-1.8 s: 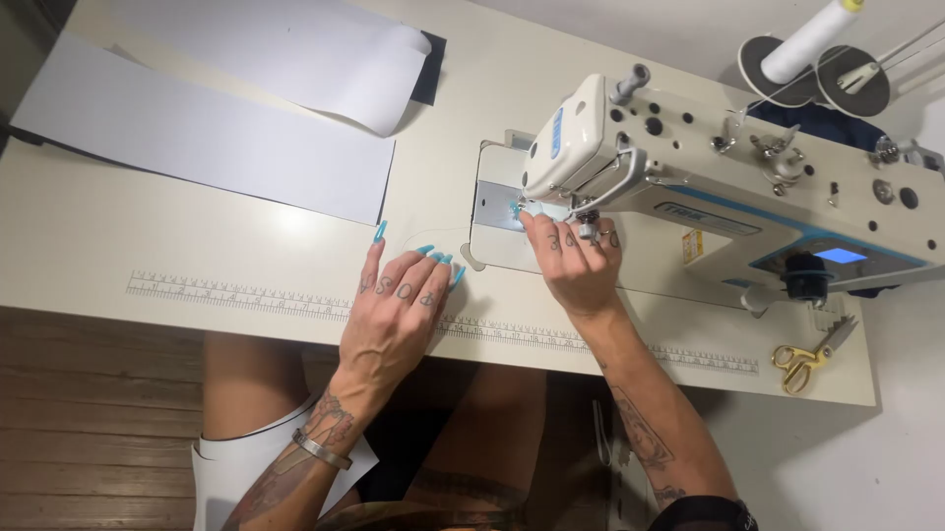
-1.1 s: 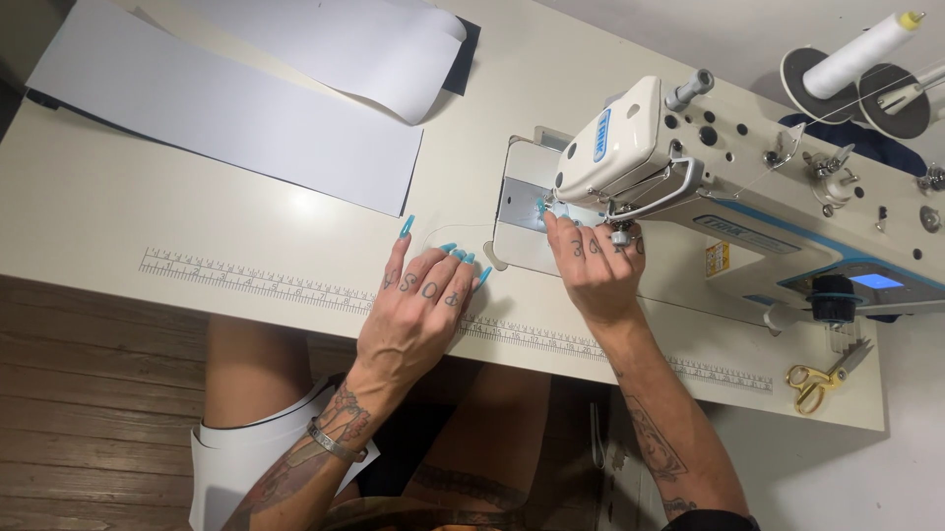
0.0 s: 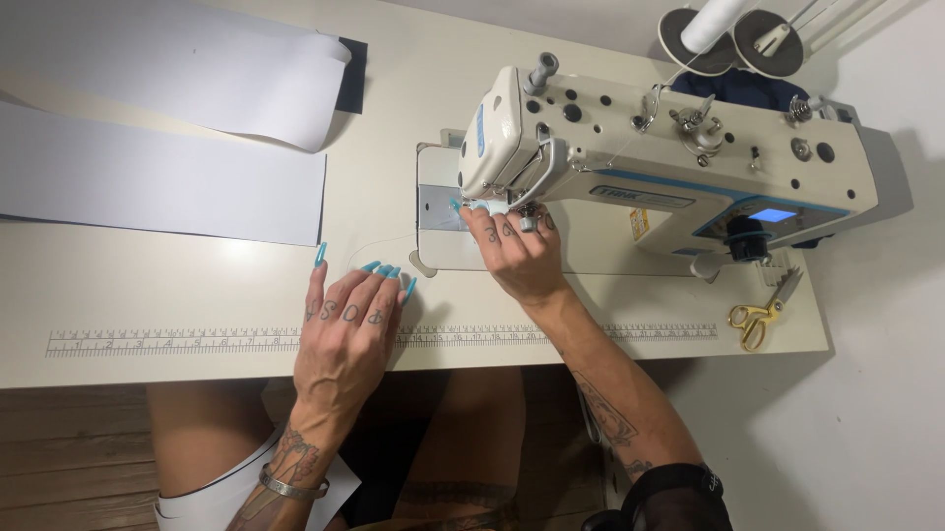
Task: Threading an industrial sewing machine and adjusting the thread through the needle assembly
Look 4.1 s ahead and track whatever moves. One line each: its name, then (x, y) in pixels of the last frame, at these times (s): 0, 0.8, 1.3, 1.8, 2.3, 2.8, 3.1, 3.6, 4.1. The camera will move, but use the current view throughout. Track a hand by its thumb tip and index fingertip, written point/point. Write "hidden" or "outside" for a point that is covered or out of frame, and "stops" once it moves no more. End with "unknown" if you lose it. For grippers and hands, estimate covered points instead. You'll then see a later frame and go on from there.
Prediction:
left hand: (403, 293)/(397, 277) (410, 296)/(402, 280) (399, 211)/(410, 181) (440, 209)/(438, 189) (404, 213)/(413, 188) (441, 213)/(457, 180) (467, 213)/(456, 186) (451, 206)/(445, 209) (442, 248)/(427, 213)
right hand: (467, 211)/(485, 216) (466, 201)/(486, 206) (456, 205)/(484, 206) (459, 203)/(483, 211) (460, 209)/(479, 210) (469, 218)/(485, 217) (433, 233)/(471, 203) (439, 240)/(475, 208) (457, 238)/(481, 218)

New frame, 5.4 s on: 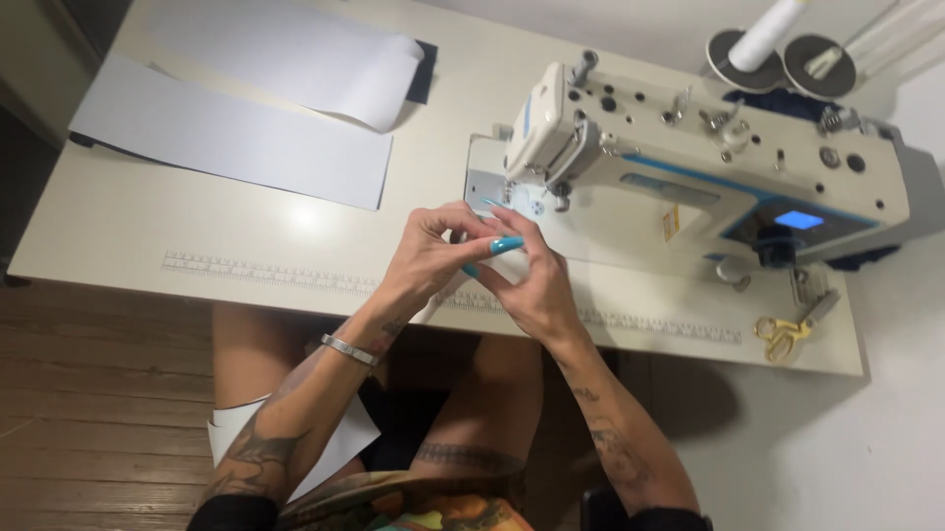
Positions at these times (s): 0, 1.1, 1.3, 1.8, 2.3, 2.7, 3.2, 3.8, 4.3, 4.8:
white sewing thread: (509, 233) (483, 256) (489, 247) (507, 236) (532, 223) (636, 248) (497, 201) (532, 221) (498, 189) (496, 187)
left hand: (508, 247)/(500, 241) (471, 247)/(465, 238) (486, 257)/(478, 246) (444, 230)/(441, 213) (483, 248)/(492, 214) (575, 294)/(572, 235) (403, 258)/(407, 238) (592, 321)/(573, 249) (577, 320)/(565, 259) (573, 311)/(563, 255)
right hand: (464, 270)/(494, 210) (482, 292)/(485, 285) (460, 313)/(466, 250) (514, 263)/(506, 270) (533, 229)/(544, 233) (640, 256)/(646, 249) (509, 202)/(522, 209) (554, 233)/(564, 226) (507, 201)/(521, 212) (500, 199)/(518, 217)

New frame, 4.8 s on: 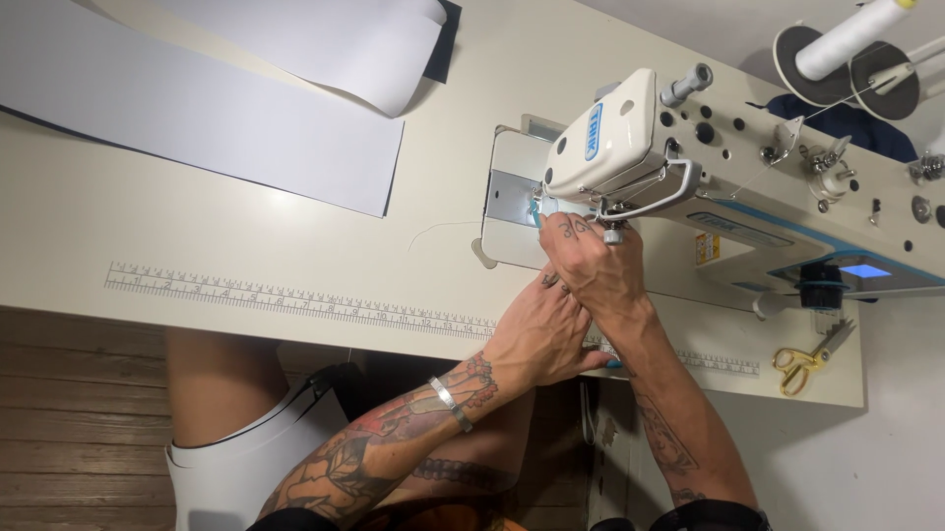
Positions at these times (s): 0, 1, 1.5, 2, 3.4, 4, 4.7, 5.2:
white sewing thread: (537, 208) (541, 205) (539, 203) (539, 200) (575, 286) (556, 250) (646, 420) (642, 441)
left hand: (612, 356)/(600, 286) (611, 359)/(604, 284) (611, 360)/(604, 285) (604, 356)/(600, 288) (489, 290)/(471, 299) (471, 275)/(456, 298) (581, 404)/(614, 344) (576, 415)/(591, 417)
right hand: (542, 223)/(559, 245) (546, 215)/(566, 235) (546, 215)/(563, 233) (541, 207)/(560, 228) (588, 295)/(605, 295) (561, 264)/(577, 266) (655, 433)/(651, 418) (677, 449)/(638, 451)

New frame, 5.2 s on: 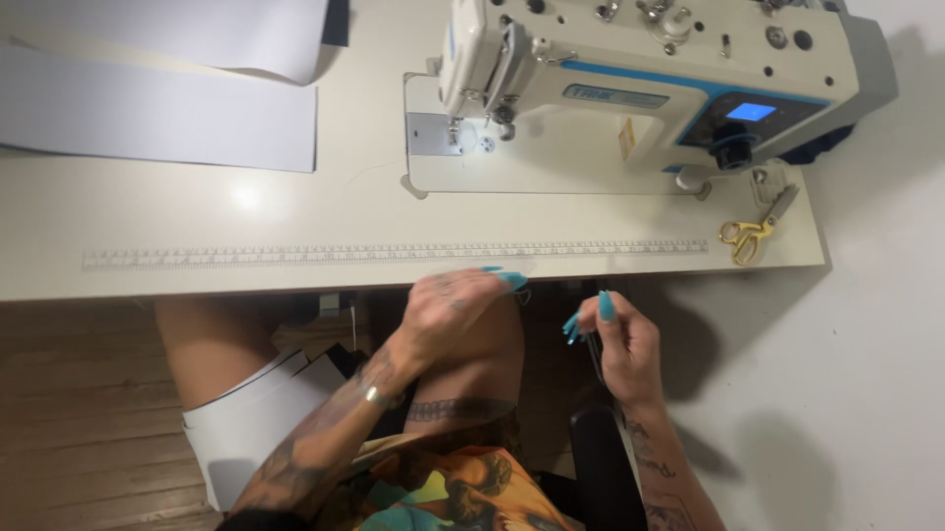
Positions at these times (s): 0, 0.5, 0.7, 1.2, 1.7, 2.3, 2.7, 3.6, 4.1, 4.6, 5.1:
white sewing thread: (576, 307) (438, 290) (453, 311) (484, 298) (433, 282) (397, 281) (373, 259) (365, 269) (386, 253) (389, 236) (457, 160)
left hand: (500, 288)/(513, 286) (430, 321)/(423, 322) (372, 251)/(335, 210) (491, 300)/(511, 270) (393, 281)/(404, 225) (379, 295)/(393, 296) (360, 275)/(379, 302) (322, 275)/(374, 283) (387, 276)/(398, 293) (384, 246)/(394, 274) (340, 201)/(364, 230)
right hand: (602, 303)/(577, 320) (435, 298)/(423, 283) (463, 326)/(449, 324) (487, 310)/(481, 330) (443, 284)/(457, 284) (398, 300)/(375, 247) (379, 352)/(380, 255) (417, 293)/(389, 269) (402, 309)/(372, 209) (394, 251)/(411, 269) (464, 161)/(468, 168)

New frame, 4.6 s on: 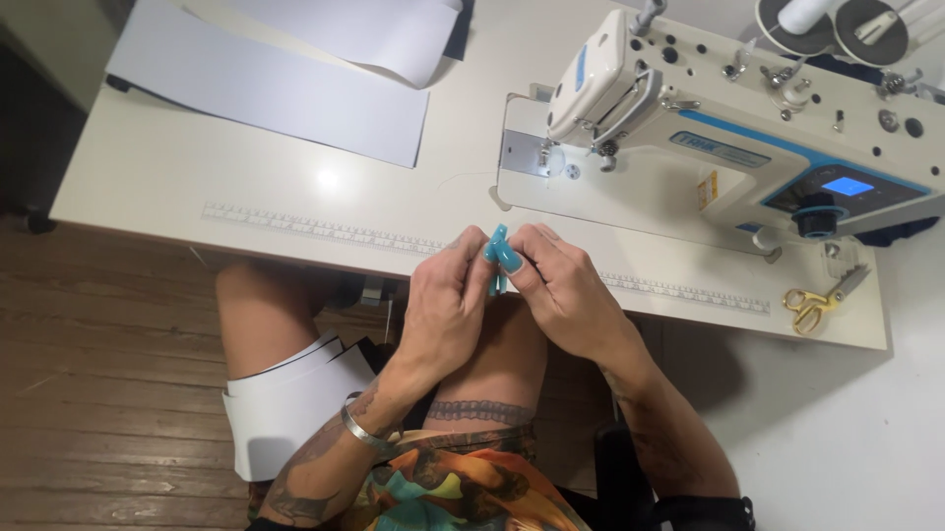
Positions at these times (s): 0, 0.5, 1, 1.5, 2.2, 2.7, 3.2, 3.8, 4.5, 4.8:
white sewing thread: (499, 240) (554, 182) (564, 179) (544, 160) (548, 151) stops
left hand: (493, 249)/(492, 276) (449, 201)/(462, 231) (562, 261)/(565, 205) (597, 302)/(597, 248) (564, 296)/(593, 255) (563, 291)/(595, 255) (565, 291)/(594, 256) (578, 305)/(592, 256) (589, 314)/(594, 257) (581, 303)/(593, 257)
right hand: (506, 255)/(512, 274) (560, 184)/(563, 191) (563, 195)/(570, 191) (550, 169)/(555, 172) (549, 161)/(560, 164) (550, 160)/(561, 164) (550, 159)/(560, 165) (549, 155)/(557, 155) (549, 156)/(556, 162) (552, 155)/(557, 153)

